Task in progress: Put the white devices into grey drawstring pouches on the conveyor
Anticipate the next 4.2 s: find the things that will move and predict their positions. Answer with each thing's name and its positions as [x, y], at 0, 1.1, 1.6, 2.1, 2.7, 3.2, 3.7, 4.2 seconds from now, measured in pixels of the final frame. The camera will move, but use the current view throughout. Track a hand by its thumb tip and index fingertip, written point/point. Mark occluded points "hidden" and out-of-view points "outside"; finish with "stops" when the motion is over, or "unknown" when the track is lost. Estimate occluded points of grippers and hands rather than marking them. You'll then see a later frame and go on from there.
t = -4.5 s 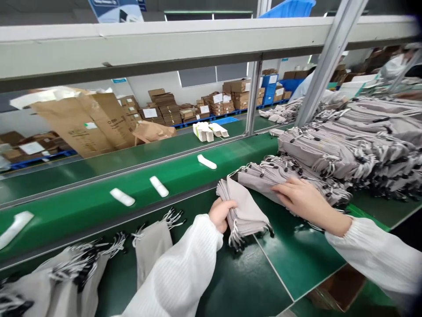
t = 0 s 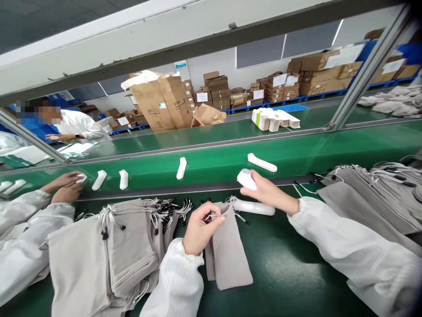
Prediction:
grey drawstring pouch: [229, 247] [253, 153] [236, 161] stops
grey drawstring pouch: hidden [228, 250] [228, 250] [229, 251] [242, 198] [273, 160] stops
grey drawstring pouch: hidden hidden hidden hidden [233, 230] [237, 232] [239, 239] [230, 242]
white handheld device: [262, 163] [262, 163] [281, 156] [240, 171] hidden hidden hidden hidden
white handheld device: [181, 167] [181, 167] [181, 167] [181, 167] [181, 167] [229, 163] [228, 166] [217, 196]
left hand: [223, 217]/[219, 221] [210, 210]/[213, 206] [211, 213]/[214, 219] [216, 215]/[217, 223] [189, 196]/[190, 198] [209, 211]/[209, 210] [216, 212]/[216, 217] [220, 204]/[216, 207]
right hand: [243, 190]/[244, 181] [241, 119]/[242, 118] [277, 148]/[283, 152] [239, 166]/[248, 142] [264, 152]/[267, 153] [228, 163]/[231, 158] [226, 169]/[230, 146] [222, 192]/[214, 190]

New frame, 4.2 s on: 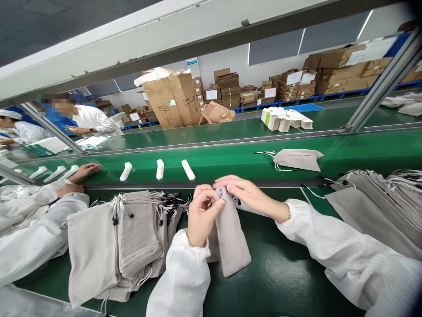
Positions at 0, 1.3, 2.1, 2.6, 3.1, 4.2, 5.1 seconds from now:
grey drawstring pouch: [231, 236] [411, 153] stops
grey drawstring pouch: hidden [236, 244] [235, 250] [239, 257] [257, 245] [341, 152] [341, 152]
grey drawstring pouch: hidden [216, 209] [216, 209] [216, 209] [216, 209] [216, 209] [227, 249]
white handheld device: [254, 209] [242, 206] [249, 192] [246, 210] [250, 184] hidden hidden
white handheld device: [189, 170] [189, 170] [189, 170] [189, 170] [189, 170] [250, 161] hidden
left hand: [223, 200]/[219, 203] [210, 213]/[214, 213] [219, 216]/[221, 218] [231, 224]/[228, 226] [245, 223]/[240, 226] [212, 202]/[216, 204] [217, 194]/[213, 198]
right hand: [225, 188]/[218, 186] [252, 208]/[245, 203] [247, 201]/[240, 190] [244, 224]/[239, 213] [251, 175]/[255, 156] [256, 162]/[254, 151] [227, 192]/[226, 199]

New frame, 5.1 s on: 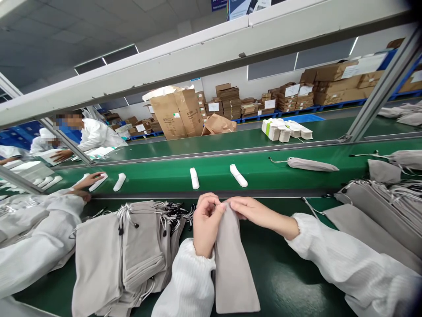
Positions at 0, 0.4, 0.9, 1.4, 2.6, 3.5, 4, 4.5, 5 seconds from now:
grey drawstring pouch: [232, 260] [269, 178] outside stops
grey drawstring pouch: hidden [237, 228] [237, 228] [250, 246] [382, 157] stops
grey drawstring pouch: hidden hidden hidden hidden [239, 247] [239, 243] [246, 191] [333, 160] [333, 160]
white handheld device: [239, 175] [239, 175] [241, 170] [237, 187] hidden hidden hidden hidden hidden
white handheld device: [194, 178] [194, 178] [194, 178] [194, 178] [234, 176] [238, 182] hidden hidden hidden
left hand: [221, 203]/[217, 208] [221, 207]/[221, 201] [222, 206]/[225, 209] [230, 216]/[227, 219] [228, 214]/[232, 213] [232, 206]/[229, 207] [208, 189]/[197, 178] [286, 235]/[283, 227] outside/[421, 274]
right hand: [231, 201]/[230, 209] [286, 140]/[288, 139] [251, 177]/[245, 167] [232, 192]/[241, 164] [238, 173]/[238, 163] [231, 181]/[236, 166] [248, 148]/[247, 147] [363, 153]/[350, 154] [418, 230]/outside

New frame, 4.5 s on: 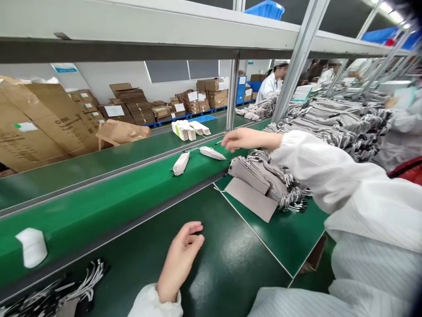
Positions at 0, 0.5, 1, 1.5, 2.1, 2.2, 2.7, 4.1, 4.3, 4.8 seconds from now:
grey drawstring pouch: [251, 199] [245, 191] [209, 194] [225, 221] [207, 241] [203, 252] hidden hidden hidden hidden
stack of grey pouches: [251, 174] [254, 172] [247, 167] [232, 194] [223, 237] [220, 248] [177, 305] outside stops
white handheld device: [32, 247] [32, 247] [32, 247] [32, 247] [32, 247] [32, 247] [32, 247] [140, 196] [144, 193] [148, 195]
left hand: [203, 234]/[202, 226] [275, 216]/[267, 206] [210, 207]/[211, 208] [238, 239]/[233, 229] [224, 246]/[221, 233] [220, 258]/[218, 244] outside/[178, 298] [139, 272]/[142, 269] [136, 270]/[145, 266] [133, 268]/[142, 269]
right hand: [227, 146]/[222, 148] [259, 183]/[263, 178] [258, 168]/[248, 163] [241, 202]/[228, 194] [216, 212]/[194, 214] [201, 220]/[184, 224] [146, 249]/[155, 252] [144, 216]/[145, 213] [151, 200]/[148, 191] [145, 202]/[144, 171]

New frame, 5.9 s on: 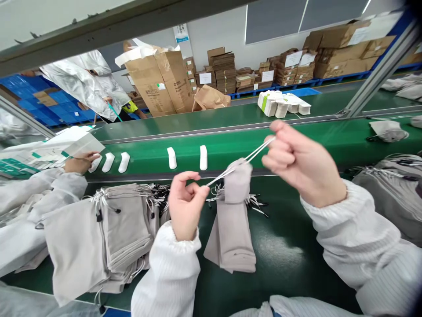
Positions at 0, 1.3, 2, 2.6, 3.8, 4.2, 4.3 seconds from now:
grey drawstring pouch: [237, 180] [394, 112] stops
grey drawstring pouch: [235, 229] [231, 223] [230, 182] [326, 128] stops
grey drawstring pouch: hidden hidden [229, 227] [229, 227] [231, 207] [290, 152] [291, 146]
white handheld device: [203, 158] [234, 160] hidden hidden hidden hidden hidden
white handheld device: [172, 158] [172, 158] [172, 158] [210, 154] hidden hidden hidden
left hand: [204, 187]/[196, 182] [227, 196]/[220, 199] [197, 181]/[189, 178] [216, 195]/[221, 199] [211, 182]/[205, 184] unknown
right hand: [275, 132]/[280, 130] [227, 161]/[243, 123] [283, 126]/[296, 130] [208, 157]/[211, 150] [225, 181]/[225, 182] [294, 102]/[297, 99] [284, 101]/[283, 98]

